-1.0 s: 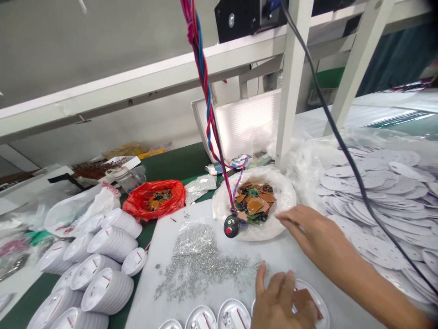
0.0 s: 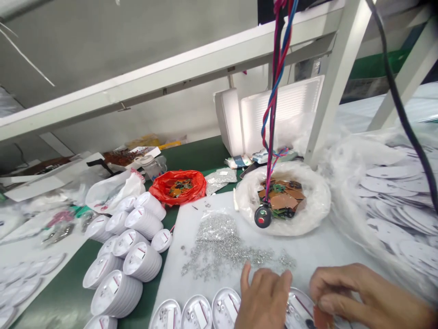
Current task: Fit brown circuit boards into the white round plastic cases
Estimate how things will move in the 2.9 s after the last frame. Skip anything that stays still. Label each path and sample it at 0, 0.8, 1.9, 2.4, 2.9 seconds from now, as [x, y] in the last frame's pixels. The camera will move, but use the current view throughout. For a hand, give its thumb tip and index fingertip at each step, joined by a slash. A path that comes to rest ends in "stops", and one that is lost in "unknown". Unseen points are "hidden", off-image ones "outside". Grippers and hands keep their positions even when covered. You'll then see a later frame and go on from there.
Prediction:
brown circuit board: [295, 230] [329, 320] [305, 304] stops
brown circuit board: hidden hidden [284, 200] [284, 243] [285, 322]
left hand: [294, 312]/[287, 274] outside/[297, 282] [300, 299]/[299, 304] [305, 308]/[299, 296] outside/[264, 279]

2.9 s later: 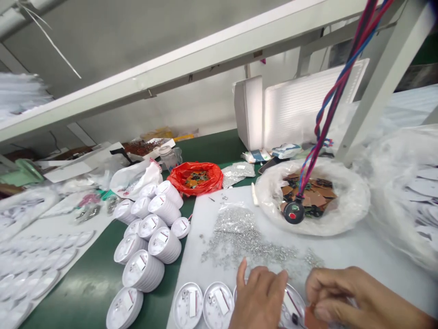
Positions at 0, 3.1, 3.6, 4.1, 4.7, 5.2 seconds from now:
brown circuit board: [314, 318] [289, 304] stops
brown circuit board: hidden hidden hidden [263, 310] [262, 300] [262, 307]
left hand: [297, 325]/[284, 274] [277, 311]/[275, 287] outside/[252, 273] [258, 326]/[255, 282] [268, 323]/[252, 288] [257, 320]/[250, 289]

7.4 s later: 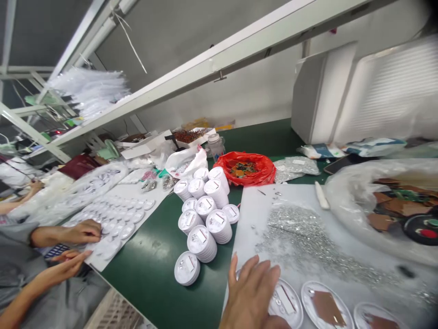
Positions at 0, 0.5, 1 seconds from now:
brown circuit board: hidden [305, 324] [286, 296]
left hand: [294, 323]/[280, 272] outside/[286, 271] outside/[283, 268]

